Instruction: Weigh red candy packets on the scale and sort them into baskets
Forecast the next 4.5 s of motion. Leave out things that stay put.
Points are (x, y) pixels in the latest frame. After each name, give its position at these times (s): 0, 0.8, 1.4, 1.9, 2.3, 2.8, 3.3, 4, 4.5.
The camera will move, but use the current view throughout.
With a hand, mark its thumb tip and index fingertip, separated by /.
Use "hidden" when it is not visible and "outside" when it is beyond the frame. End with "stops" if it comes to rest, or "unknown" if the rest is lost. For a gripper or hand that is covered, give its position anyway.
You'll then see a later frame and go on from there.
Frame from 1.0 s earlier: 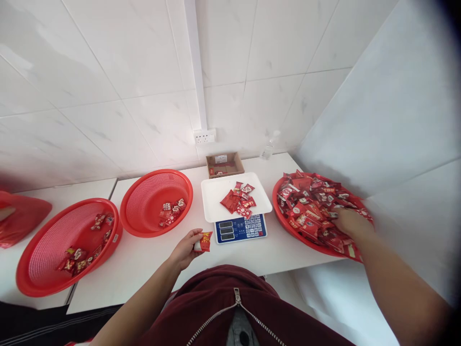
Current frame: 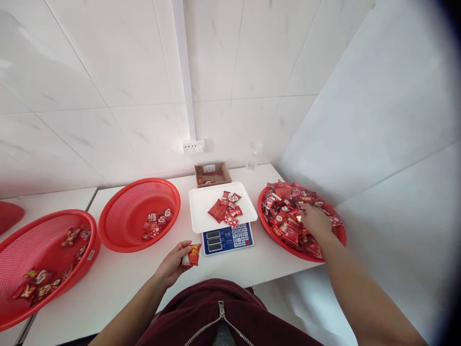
red and yellow candy packet: (192, 255) (196, 266) (201, 255) (207, 256) (212, 267) (225, 256) (230, 253) (244, 261) (238, 256)
left hand: (192, 247)/(190, 243) (198, 254)/(193, 251) (203, 246)/(199, 243) (213, 251)/(204, 239) (217, 266)/(213, 253) (179, 238)/(176, 226) unknown
right hand: (301, 210)/(300, 204) (279, 183)/(281, 184) (304, 205)/(304, 203) (303, 216)/(308, 205) (212, 260)/(207, 253) (224, 249)/(222, 249) (229, 244)/(228, 245) (244, 251)/(239, 252) (238, 246)/(235, 248)

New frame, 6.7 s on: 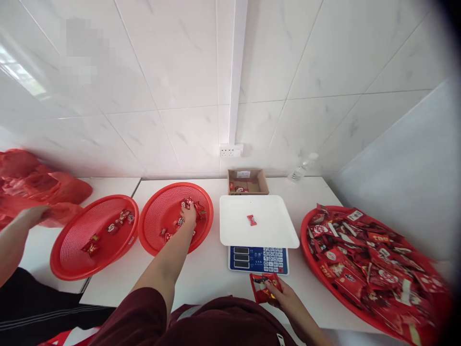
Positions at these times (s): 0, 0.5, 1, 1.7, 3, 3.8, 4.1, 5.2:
red and yellow candy packet: (265, 287) (268, 289) (261, 286) (249, 224) stops
red candy packet: hidden hidden hidden hidden (244, 256) (237, 263) (240, 264) (225, 268)
tiny red candy packet: (252, 220) (222, 213) (196, 206) hidden hidden hidden hidden hidden
small red and white candy packet: hidden hidden hidden hidden (272, 257) (255, 213) stops
left hand: (192, 202)/(184, 203) (250, 230)/(260, 224) (201, 208)/(193, 200) (185, 231)/(181, 221) (239, 249)/(241, 246) (236, 256)/(238, 253) (239, 257)/(240, 253) (223, 260)/(226, 257)
right hand: (264, 279)/(261, 278) (271, 282)/(266, 279) (263, 284)/(260, 279) (296, 249)/(299, 234) (267, 233)/(265, 239) (372, 267)/(388, 261) (388, 268)/(398, 259) (276, 225)/(278, 218)

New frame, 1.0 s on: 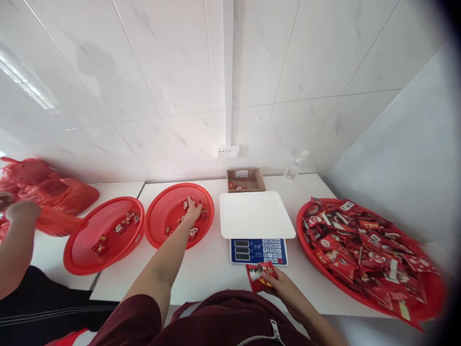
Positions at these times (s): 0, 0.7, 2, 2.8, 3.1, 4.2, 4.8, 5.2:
red and yellow candy packet: (261, 277) (248, 219) stops
red candy packet: hidden hidden (242, 245) (236, 252) (238, 253) (225, 257) stops
small red and white candy packet: hidden hidden (268, 246) (251, 206) stops
left hand: (202, 205)/(194, 199) (187, 228)/(184, 220) (238, 239)/(240, 237) (234, 246)/(236, 243) (237, 246)/(239, 243) (223, 249)/(226, 247) stops
right hand: (260, 269)/(258, 267) (290, 237)/(293, 224) (263, 223)/(261, 229) (361, 250)/(376, 245) (375, 250)/(385, 243) (271, 216)/(274, 211) (270, 223)/(271, 213) (263, 216)/(262, 207)

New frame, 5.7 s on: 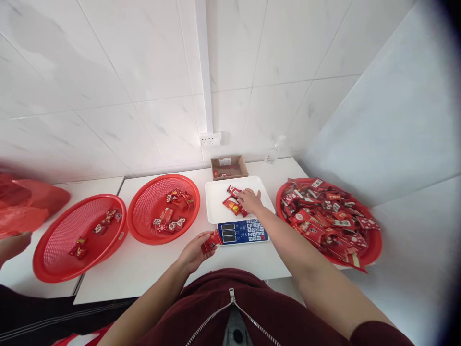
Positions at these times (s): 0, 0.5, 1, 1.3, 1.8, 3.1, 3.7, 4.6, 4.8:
red candy packet: (211, 242) (216, 252) (214, 243) (212, 246) (226, 248) (240, 250) (244, 247) (259, 250) (259, 250)
small red packet with white label: hidden (239, 223) (221, 241) (220, 242) hidden hidden hidden hidden hidden
left hand: (210, 235)/(212, 233) (218, 241)/(218, 241) (215, 234)/(214, 237) (212, 235)/(212, 238) (232, 246)/(229, 246) (188, 226)/(188, 218) (221, 213)/(217, 197) (245, 203)/(245, 194) (246, 201)/(247, 185)
right hand: (238, 197)/(234, 197) (241, 226)/(242, 224) (251, 218)/(246, 215) (250, 214)/(245, 208) (220, 263)/(218, 235) (229, 253)/(233, 251) (233, 250)/(236, 247) (249, 251)/(250, 250) (248, 251)/(250, 251)

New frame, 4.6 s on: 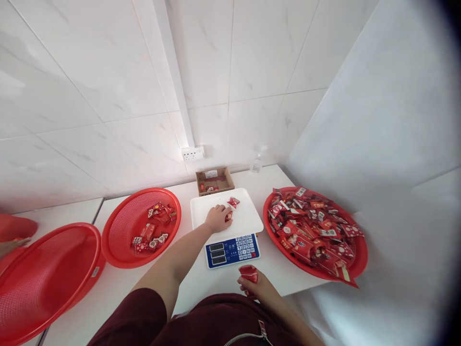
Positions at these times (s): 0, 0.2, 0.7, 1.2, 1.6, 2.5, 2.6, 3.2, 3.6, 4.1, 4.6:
red and yellow candy packet: (218, 223) (218, 223) (218, 223) (218, 223) (218, 223) (218, 223) (218, 223) (218, 223) (225, 220) (169, 216) (170, 221)
red plastic mesh basket: (141, 227) (141, 227) (141, 227) (141, 227) (124, 303) (52, 329) stops
red plastic mesh basket: (43, 281) (43, 281) (43, 281) (25, 297) (62, 251) (112, 217) (110, 218) (155, 221) stops
red candy packet: (249, 275) (248, 275) (242, 274) (227, 275) (229, 276) (230, 276) (229, 276) (231, 272) (239, 272) (237, 272) (248, 278)
left hand: (232, 220)/(232, 209) (233, 218)/(233, 200) (174, 213)/(165, 201) (102, 263)/(95, 259) (98, 268)/(101, 251) (110, 243)/(120, 232) (130, 236)/(133, 226) (204, 232)/(203, 216) (226, 227)/(229, 213) (176, 218)/(173, 207) (237, 210)/(239, 200)
right hand: (238, 278)/(240, 275) (238, 279)/(240, 276) (230, 280)/(234, 278) (214, 288)/(219, 283) (214, 288)/(221, 285) (216, 287)/(222, 285) (215, 286)/(221, 284) (219, 283)/(224, 280) (228, 281)/(232, 278) (227, 281)/(231, 279) (238, 284)/(239, 278)

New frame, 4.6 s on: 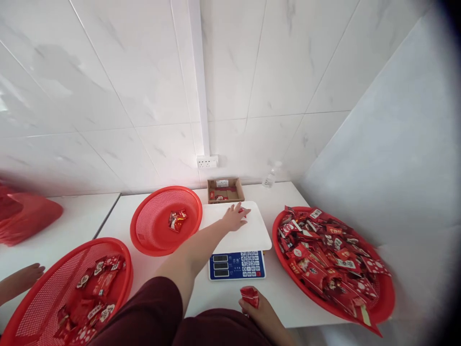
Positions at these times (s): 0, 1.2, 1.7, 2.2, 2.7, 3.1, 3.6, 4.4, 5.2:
red candy packet: (250, 296) (237, 234) (236, 230) stops
small red packet with white label: hidden hidden hidden hidden (363, 236) (245, 219) (237, 217) stops
small orange-red candy packet: hidden hidden hidden hidden hidden (256, 216) (254, 219) (249, 223) (249, 223)
left hand: (245, 222)/(248, 212) (218, 232)/(218, 226) (201, 258)/(200, 255) (219, 260)/(217, 258) (215, 261)/(213, 258) (212, 267)/(211, 262) (209, 269)/(208, 265) (214, 272)/(212, 268) (221, 275)/(220, 271)
right hand: (240, 299)/(241, 294) (235, 227)/(237, 224) (333, 251)/(347, 244) (336, 250)/(339, 246) (348, 229)/(349, 227) (250, 213)/(251, 213) (237, 233)/(241, 219) (342, 280)/(356, 272) (352, 278)/(352, 284)

